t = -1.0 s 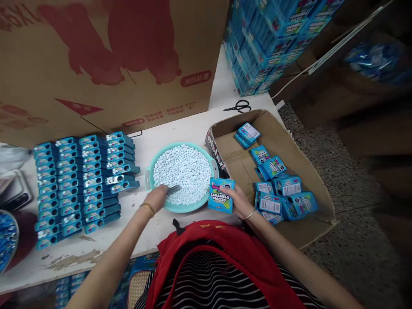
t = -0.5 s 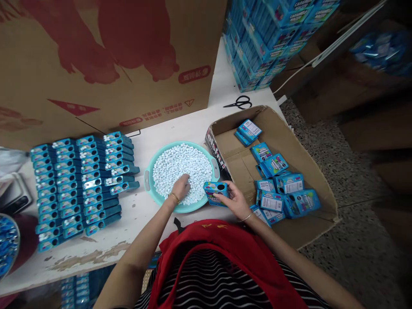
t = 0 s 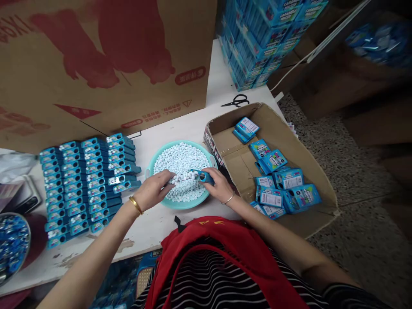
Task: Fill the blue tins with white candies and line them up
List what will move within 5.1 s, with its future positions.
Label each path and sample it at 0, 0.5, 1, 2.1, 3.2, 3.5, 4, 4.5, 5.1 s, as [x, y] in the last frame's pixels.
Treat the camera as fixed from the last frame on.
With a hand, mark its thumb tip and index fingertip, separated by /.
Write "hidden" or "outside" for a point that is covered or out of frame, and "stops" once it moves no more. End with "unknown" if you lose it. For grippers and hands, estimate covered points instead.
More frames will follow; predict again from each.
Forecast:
small metal scoop: [182, 179] [185, 174] [180, 168] [193, 175] [184, 178] [181, 177] [192, 177] [183, 180] [183, 177]
left hand: [174, 184]/[176, 180] [171, 178]/[175, 177] [177, 171]/[182, 170] [181, 178]/[185, 182] [179, 181]/[181, 175] [173, 182]/[177, 179] [179, 181]/[183, 183] [178, 185]/[183, 182] [174, 182]/[177, 176]
right hand: [203, 182]/[201, 173] [200, 182]/[196, 173] [209, 183]/[211, 174] [198, 181]/[194, 173] [207, 189]/[208, 179] [200, 183]/[199, 174] [197, 184]/[195, 176] [209, 183]/[211, 174] [208, 181]/[210, 172]

